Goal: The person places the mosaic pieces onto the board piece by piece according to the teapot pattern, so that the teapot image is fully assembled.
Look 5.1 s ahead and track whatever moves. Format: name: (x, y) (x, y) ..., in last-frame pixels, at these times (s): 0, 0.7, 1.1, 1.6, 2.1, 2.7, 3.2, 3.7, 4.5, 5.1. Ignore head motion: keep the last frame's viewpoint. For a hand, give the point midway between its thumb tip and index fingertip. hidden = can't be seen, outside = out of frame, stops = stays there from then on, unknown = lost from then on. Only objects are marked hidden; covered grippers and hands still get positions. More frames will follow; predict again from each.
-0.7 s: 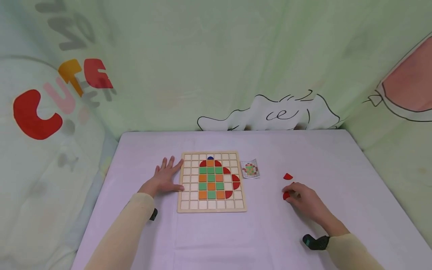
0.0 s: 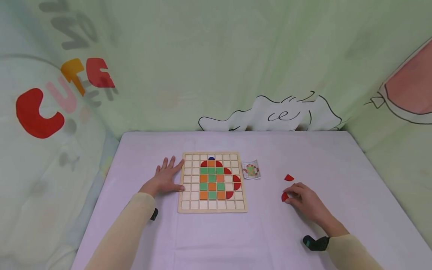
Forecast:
red quarter-circle mosaic piece: (284, 197) (246, 188) (218, 183) (194, 178) (187, 178) stops
right hand: (294, 198) (256, 188) (226, 183) (203, 177) (197, 179) (197, 176) (197, 177) (217, 170) (300, 178) (301, 189)

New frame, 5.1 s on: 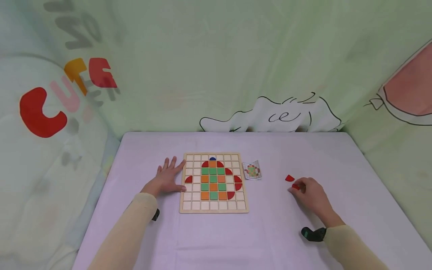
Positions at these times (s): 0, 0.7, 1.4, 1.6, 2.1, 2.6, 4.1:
red quarter-circle mosaic piece: (296, 187) (292, 188) (286, 186) (274, 183) (235, 178) (207, 179) (196, 179)
right hand: (302, 189) (302, 190) (296, 188) (284, 184) (244, 179) (217, 180) (209, 178)

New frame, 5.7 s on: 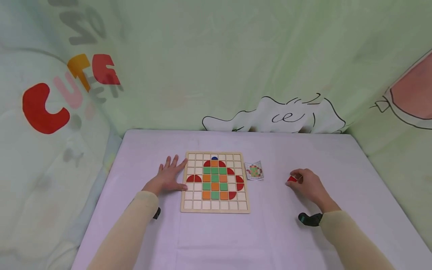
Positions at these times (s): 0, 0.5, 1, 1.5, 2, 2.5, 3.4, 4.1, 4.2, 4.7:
red quarter-circle mosaic piece: (292, 179) (291, 177) (292, 180) (294, 183) (292, 184) (290, 184) (228, 181) (200, 186) (199, 186) hidden
right hand: (298, 179) (300, 177) (305, 177) (307, 183) (302, 185) (301, 186) (239, 181) (209, 189) (208, 189) unknown

